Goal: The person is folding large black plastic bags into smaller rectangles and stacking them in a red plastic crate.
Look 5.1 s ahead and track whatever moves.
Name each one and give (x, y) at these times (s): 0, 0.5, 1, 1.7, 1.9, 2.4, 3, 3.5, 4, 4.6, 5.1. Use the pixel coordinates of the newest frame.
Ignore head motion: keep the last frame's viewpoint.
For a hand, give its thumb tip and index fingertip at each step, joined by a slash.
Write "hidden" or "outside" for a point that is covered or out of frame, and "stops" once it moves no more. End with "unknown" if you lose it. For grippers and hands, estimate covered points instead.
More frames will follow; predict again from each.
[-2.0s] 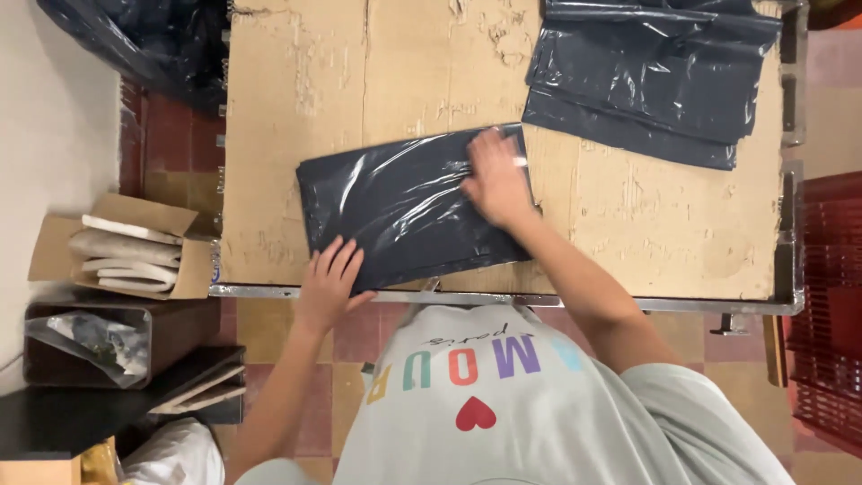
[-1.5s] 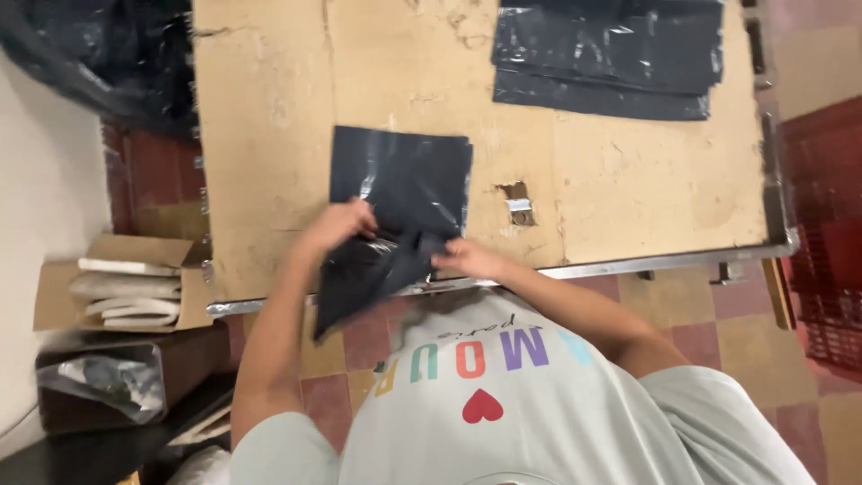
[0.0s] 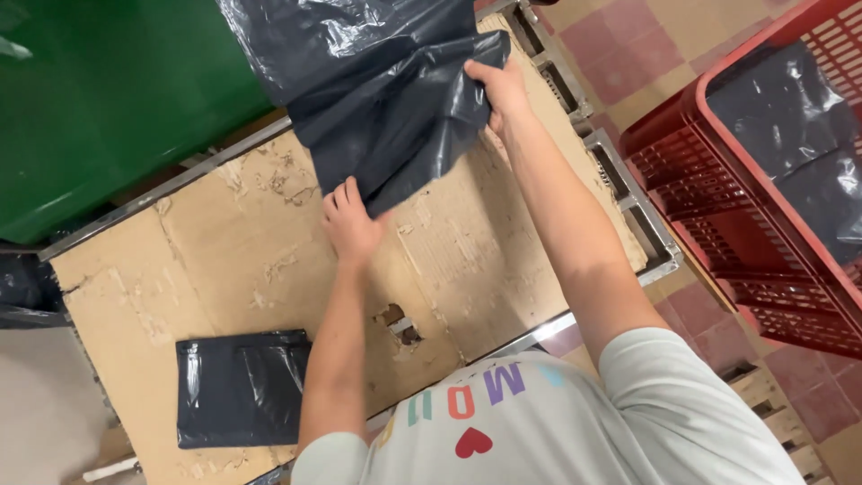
black plastic bag: (377, 81) (374, 235) (356, 405) (381, 196) (380, 186) (379, 181) (395, 242) (389, 258) (396, 257) (404, 267) (407, 265)
left hand: (383, 216)/(352, 182) (346, 378)/(340, 357) (274, 441)/(288, 424) (305, 229)/(294, 230) (328, 216)/(297, 206) (408, 217)/(386, 189) (345, 222)/(344, 203) (298, 295)/(292, 276) (330, 324)/(333, 322) (369, 293)/(369, 292) (391, 345)/(378, 316)
right hand: (468, 73)/(479, 60) (555, 248)/(544, 217) (581, 296)/(589, 279) (445, 104)/(458, 97) (441, 95)/(454, 85) (430, 101)/(450, 73) (463, 172)/(469, 153) (502, 238)/(489, 210) (517, 236)/(506, 232) (460, 294)/(445, 278) (417, 300)/(400, 284)

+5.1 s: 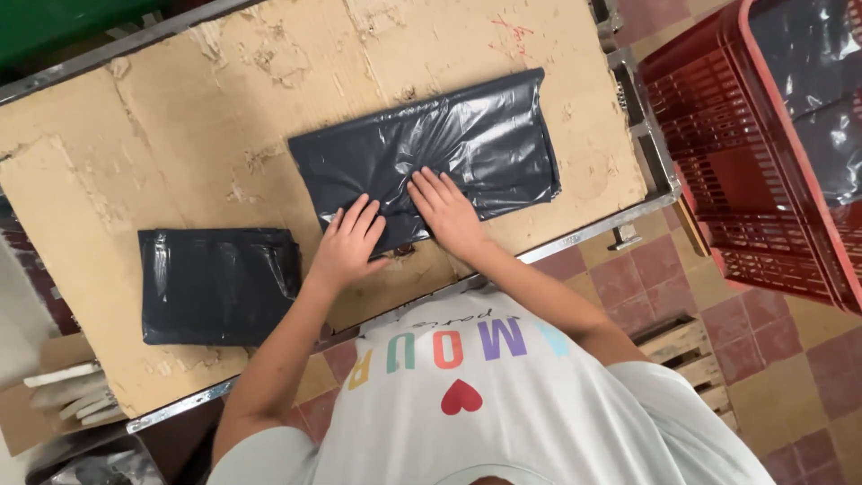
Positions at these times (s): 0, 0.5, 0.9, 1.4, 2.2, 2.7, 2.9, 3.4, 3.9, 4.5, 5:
black plastic bag: (217, 287) (217, 287) (217, 287) (217, 287) (218, 280) (278, 292) (400, 271) (834, 149) (784, 65) (809, 76) hidden
black plastic bag: (428, 159) (464, 179) (491, 151) (497, 181) (242, 267) (280, 279) (390, 247) (817, 142) (786, 53) (800, 66) (800, 66)
left hand: (391, 255)/(380, 222) (467, 225)/(456, 232) (439, 131)/(433, 146) (420, 190)/(416, 191) (178, 265)/(142, 271) (269, 292)/(248, 273) (409, 250)/(346, 185) (732, 138)/(731, 133) (716, 101)/(713, 100) (622, 164)/(620, 162) (495, 222)/(494, 216)
right hand: (427, 207)/(411, 187) (468, 264)/(453, 240) (525, 194)/(521, 203) (499, 185)/(506, 179) (277, 286)/(284, 260) (329, 286)/(308, 223) (443, 253)/(444, 220) outside (830, 80)/(822, 81) (800, 72)/outside (748, 54)/(779, 6)

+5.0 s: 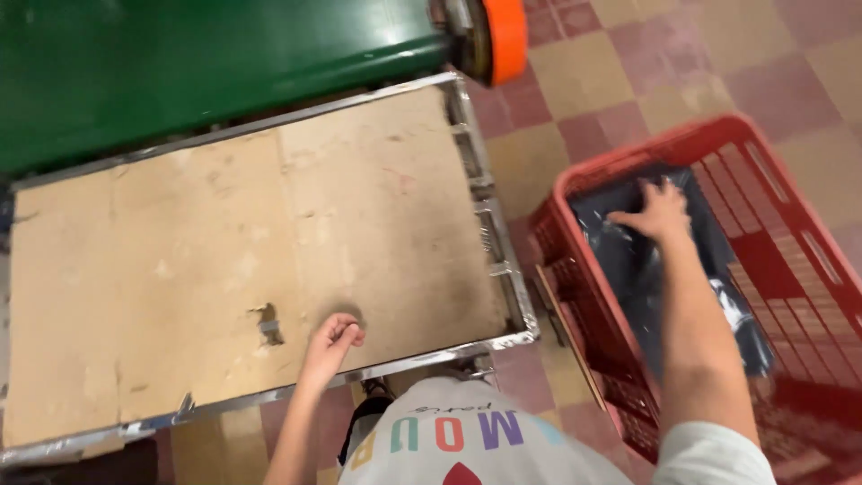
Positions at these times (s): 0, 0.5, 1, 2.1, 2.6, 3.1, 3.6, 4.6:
black plastic bag: hidden hidden outside outside (71, 277) (101, 277) (61, 290) outside
left hand: (353, 325)/(355, 320) (207, 240)/(212, 240) (126, 173)/(144, 180) (25, 316)/(47, 312) (113, 349)/(88, 341) (171, 359)/(143, 330) (158, 389)/(138, 353) outside
right hand: (610, 214)/(638, 178) (377, 180)/(380, 170) (303, 143)/(310, 145) (249, 251)/(232, 264) (226, 287)/(246, 262) (231, 258)/(251, 252) (192, 285)/(222, 263) (104, 376)/(102, 365)

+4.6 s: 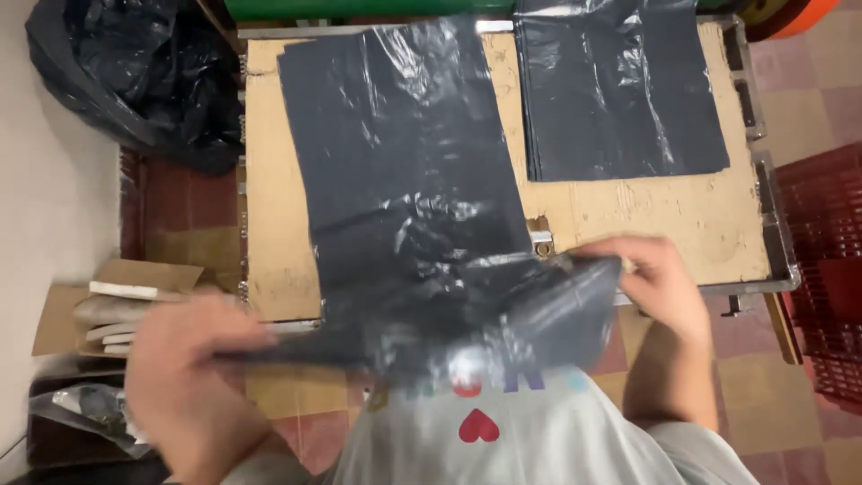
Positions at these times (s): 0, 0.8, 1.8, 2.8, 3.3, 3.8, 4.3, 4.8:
black plastic bag: (418, 222) (402, 137) (404, 173) (413, 197) (414, 226) (414, 217) (398, 214) (398, 214)
black plastic bag: (620, 88) (620, 88) (620, 88) (620, 88) (620, 88) (620, 88) (610, 78) (624, 61)
left hand: (263, 336)/(266, 319) (317, 150)/(298, 147) (319, 140)/(357, 150) (379, 221)/(344, 189) (407, 291)/(392, 290) (356, 225)/(345, 218) (565, 199)/(563, 165) (604, 196)/(582, 152)
right hand: (594, 256)/(575, 245) (469, 87)/(485, 75) (493, 165)/(493, 162) (465, 176)/(475, 139) (416, 302)/(403, 274) (498, 236)/(493, 231) (694, 141)/(725, 137) (696, 125)/(709, 119)

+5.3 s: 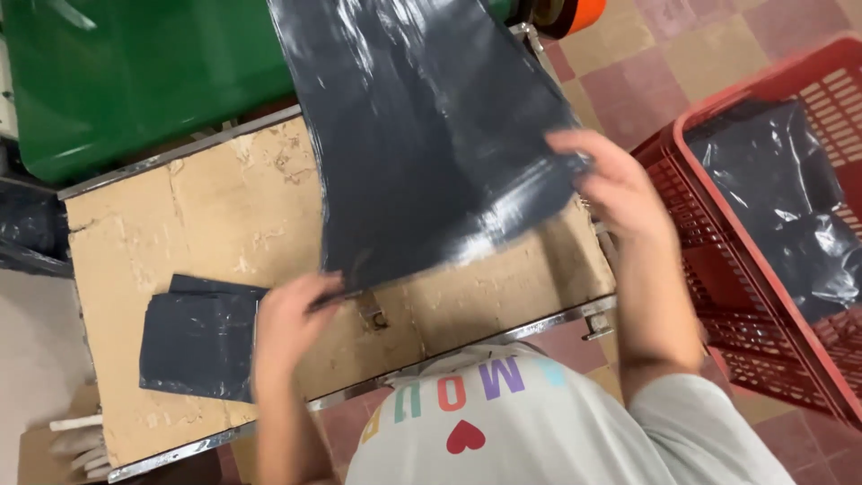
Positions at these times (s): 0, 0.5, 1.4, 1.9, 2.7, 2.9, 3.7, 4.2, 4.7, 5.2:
black plastic bag: (431, 141) (415, 209) (416, 173) (417, 171) (430, 223) (428, 223) (451, 253) (478, 231) (511, 244) (414, 271)
left hand: (336, 301)/(341, 283) (259, 226)/(252, 215) (355, 184)/(335, 167) (438, 184)/(425, 160) (333, 208)/(330, 204) (352, 248)/(329, 238) (453, 306)/(443, 302) (422, 226)/(412, 233) (445, 264)/(434, 251) (178, 339)/(153, 337)
right hand: (581, 177)/(571, 143) (545, 128)/(553, 125) (451, 69)/(478, 45) (455, 65)/(463, 52) (519, 218)/(519, 214) (528, 227)/(520, 218) (463, 330)/(446, 312) (511, 257)/(507, 265) (523, 260)/(537, 250) (420, 259)/(426, 251)

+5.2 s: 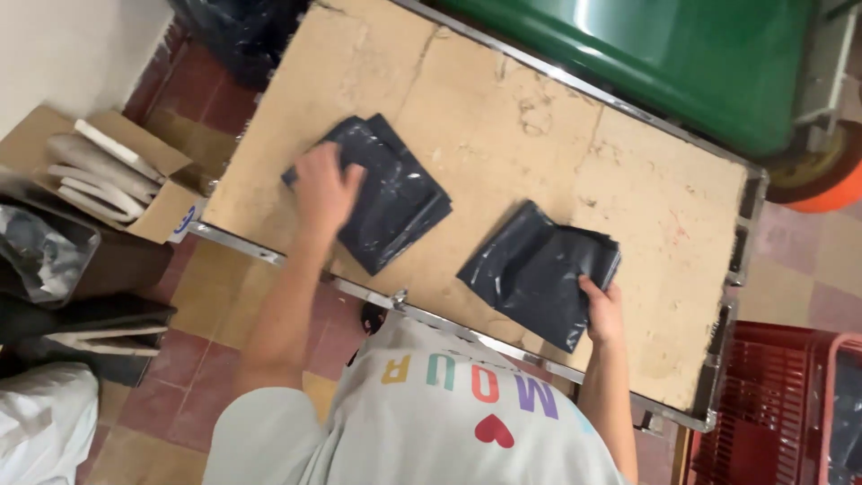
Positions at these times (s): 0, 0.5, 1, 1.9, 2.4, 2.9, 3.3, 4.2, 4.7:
black plastic bag: (376, 191) (389, 194) (389, 185) (401, 228) (630, 319) outside (752, 480) hidden hidden
black plastic bag: (541, 273) (543, 280) (389, 177) (409, 223) (655, 327) outside outside outside outside
left hand: (371, 174)/(350, 154) (332, 158)/(325, 154) (308, 151)/(308, 145) (411, 205)/(424, 179) (657, 318)/(668, 276) (655, 352)/(651, 353) (645, 348)/(640, 349) (627, 355)/(622, 355) (551, 287)/(549, 289)
right hand: (582, 274)/(587, 272) (574, 271)/(577, 273) (424, 200)/(431, 194) (456, 240)/(507, 198) (704, 383)/(711, 372) outside outside (753, 457)/(807, 450) (853, 377)/outside

